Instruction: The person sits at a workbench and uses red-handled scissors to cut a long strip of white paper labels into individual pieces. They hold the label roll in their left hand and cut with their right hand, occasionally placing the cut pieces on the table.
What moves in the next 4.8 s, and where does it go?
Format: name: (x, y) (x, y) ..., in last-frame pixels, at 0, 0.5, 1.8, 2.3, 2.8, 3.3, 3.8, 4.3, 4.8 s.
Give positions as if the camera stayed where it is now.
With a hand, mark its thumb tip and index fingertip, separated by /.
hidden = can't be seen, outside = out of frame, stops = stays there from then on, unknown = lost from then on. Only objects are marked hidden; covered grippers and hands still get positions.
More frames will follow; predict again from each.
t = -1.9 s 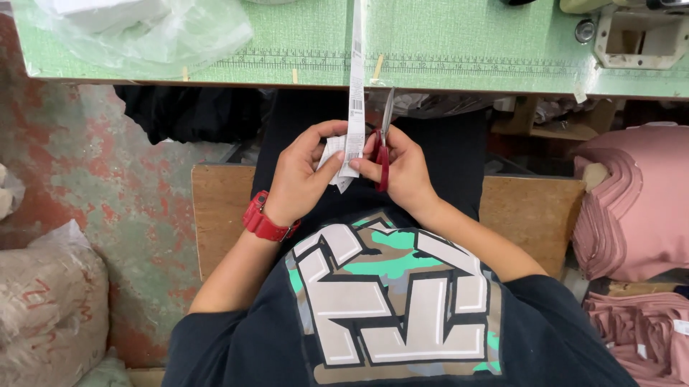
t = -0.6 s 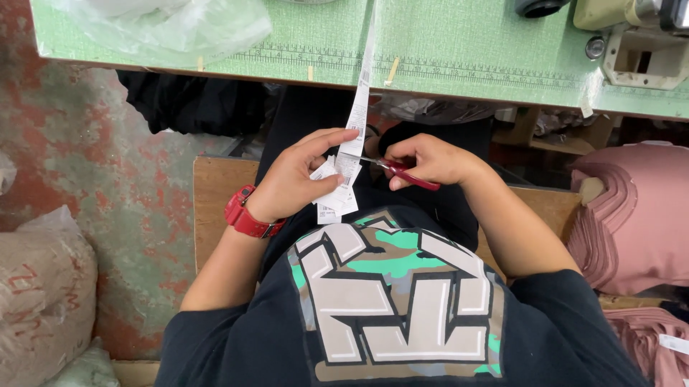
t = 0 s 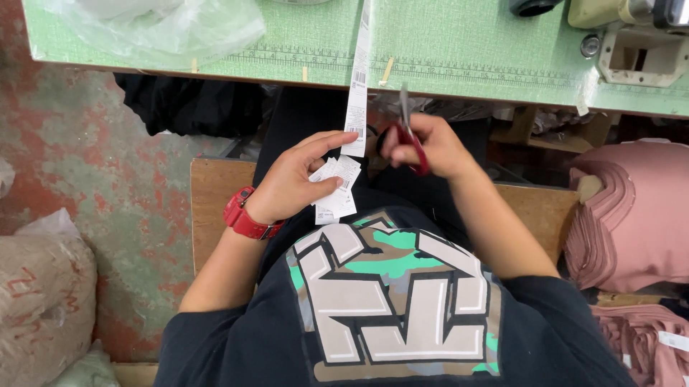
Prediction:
red-handled scissors: (406, 129) (402, 121) (389, 168) (386, 167) (397, 110) (392, 137) (388, 152) (389, 165) (385, 162)
white label strip: (358, 88) (363, 95) (363, 103) (363, 99) (368, 90) (367, 101) (357, 95) stops
bunch of cut white labels: (336, 189) (336, 166) (341, 189) (340, 189) (347, 187) (346, 177) (342, 184) (338, 197) (335, 198)
left hand: (334, 180)/(352, 137) (333, 156)/(343, 119) (340, 178)/(358, 140) (338, 180)/(358, 141) (346, 177)/(363, 137) (341, 166)/(348, 134) (338, 166)/(349, 127) (337, 181)/(355, 137) (331, 184)/(351, 140)
right hand: (390, 160)/(387, 147) (362, 156)/(379, 139) (389, 194)/(399, 178) (387, 191)/(396, 177) (360, 146)/(374, 126) (355, 169)/(371, 152) (379, 176)/(384, 162) (390, 187)/(388, 174) (388, 186)/(388, 170)

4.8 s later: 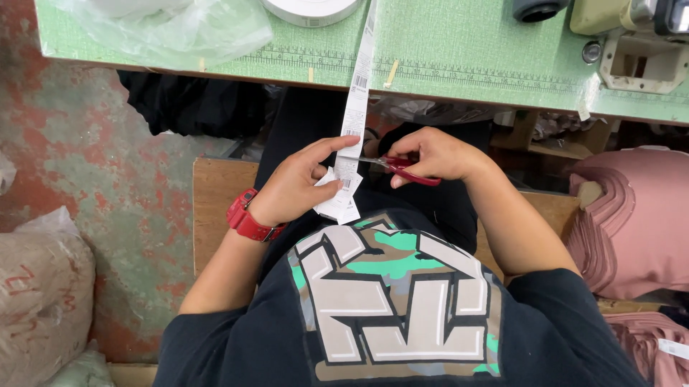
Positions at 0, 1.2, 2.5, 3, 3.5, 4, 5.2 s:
red-handled scissors: (388, 163) (397, 156) (394, 167) (400, 168) (416, 111) (392, 150) (396, 172)
white label strip: (358, 95) (370, 102) (373, 102) (372, 89) (381, 89) (375, 98) (375, 100)
bunch of cut white labels: (338, 198) (351, 182) (345, 195) (346, 190) (345, 184) (353, 177) (346, 191)
left hand: (335, 184)/(355, 140) (347, 168)/(364, 144) (345, 190)/(363, 146) (344, 189)/(362, 146) (344, 180)/(362, 138) (355, 161)/(365, 135) (349, 180)/(366, 144)
right hand: (391, 187)/(391, 172) (363, 176)/(379, 163) (394, 189)/(397, 175) (402, 190)/(407, 176) (374, 143)/(392, 127) (361, 175)/(375, 158) (395, 195)/(404, 181)

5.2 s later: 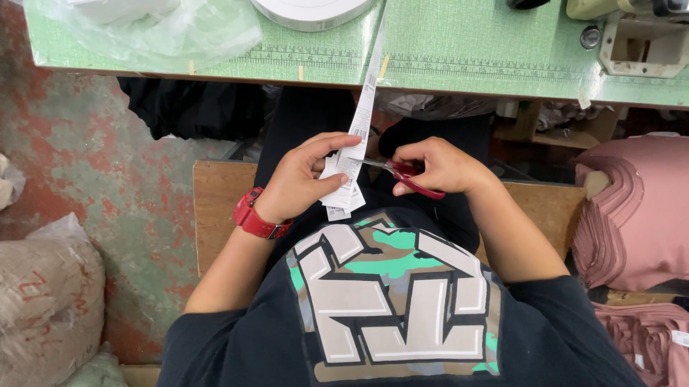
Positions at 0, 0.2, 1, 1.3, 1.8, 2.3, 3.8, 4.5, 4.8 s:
red-handled scissors: (392, 169) (389, 168) (403, 111) (401, 128) (386, 150) (407, 173) (413, 114) (389, 155) (414, 170)
white label strip: (367, 97) (369, 106) (372, 90) (372, 101) (375, 98) (371, 102) (380, 102) (377, 101) (371, 104)
bunch of cut white labels: (341, 190) (341, 192) (345, 188) (340, 174) (345, 169) (342, 182) (340, 173) (345, 173) (338, 179)
left hand: (344, 178)/(359, 142) (343, 182)/(359, 148) (347, 181)/(362, 146) (340, 169)/(347, 138) (354, 165)/(356, 148) (346, 172)/(358, 138) (342, 167)/(352, 136) (352, 163)/(356, 140) (344, 164)/(356, 132)
right hand: (392, 192)/(401, 178) (392, 192)/(398, 176) (364, 142)/(380, 124) (362, 162)/(379, 143) (358, 173)/(372, 158) (401, 195)/(405, 182) (375, 141)/(392, 128) (364, 177)/(374, 160) (407, 188)/(410, 174)

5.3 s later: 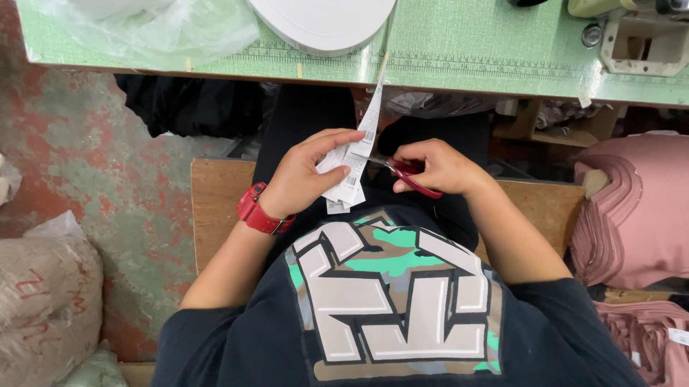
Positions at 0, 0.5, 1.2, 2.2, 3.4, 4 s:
red-handled scissors: (393, 167) (395, 167) (400, 135) (408, 171) (417, 151) (408, 123)
bunch of cut white labels: (340, 181) (341, 179) (340, 168) (339, 185) (339, 183) (337, 164)
right hand: (393, 190)/(399, 176) (397, 192)/(403, 177) (362, 168)/(377, 150) (407, 193)/(407, 181) (408, 181)/(408, 160) (368, 151)/(384, 137)

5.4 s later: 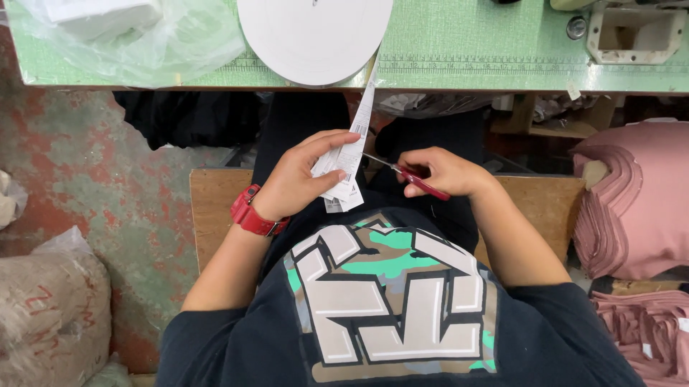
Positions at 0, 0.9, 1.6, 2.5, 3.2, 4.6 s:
red-handled scissors: (401, 171) (392, 163) (387, 162) (486, 140) (491, 167) (414, 187)
white label strip: (362, 118) (363, 113) (364, 108) (477, 66) (477, 66) (382, 129)
white label roll: (314, 28) (314, 28) (314, 28) (314, 28) (314, 28) outside
bunch of cut white labels: (337, 181) (335, 181) (336, 181) (489, 103) hidden hidden
left hand: (342, 173)/(356, 135) (340, 173)/(356, 129) (339, 173)/(355, 129) (478, 127)/(492, 121) (418, 99)/(424, 91) outside
right hand: (399, 194)/(398, 180) (392, 184)/(395, 171) (387, 182)/(392, 171) (462, 132)/(477, 132) (467, 156)/(482, 152) (385, 202)/(400, 191)

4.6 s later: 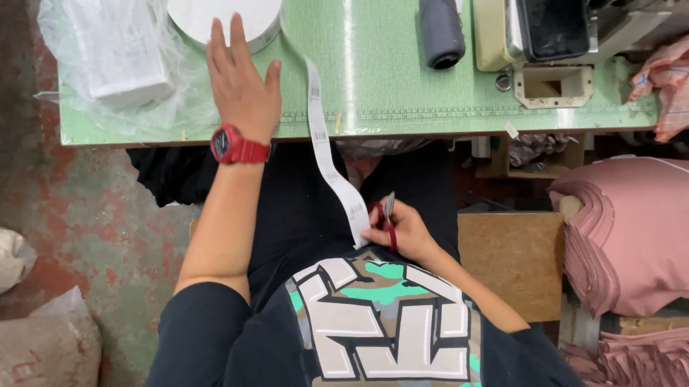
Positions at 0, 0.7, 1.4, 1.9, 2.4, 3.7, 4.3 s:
red-handled scissors: (388, 219) (406, 194) (394, 224) (376, 229) (375, 227) (375, 198) (379, 212)
white label strip: (322, 153) (347, 132) (291, 150) (294, 153) (294, 151) (321, 147) (319, 142)
left hand: (276, 59)/(232, 15) (337, 193)/(341, 156) (335, 209)/(340, 183) (336, 220)/(348, 191) (336, 221)/(348, 191) (339, 209)/(346, 185) (336, 224)/(350, 185)
right hand: (363, 235)/(375, 224) (370, 211)/(383, 198) (395, 248)/(387, 230) (380, 255)/(377, 241) (377, 250)/(379, 239) (349, 221)/(359, 207) (374, 233)/(373, 225)

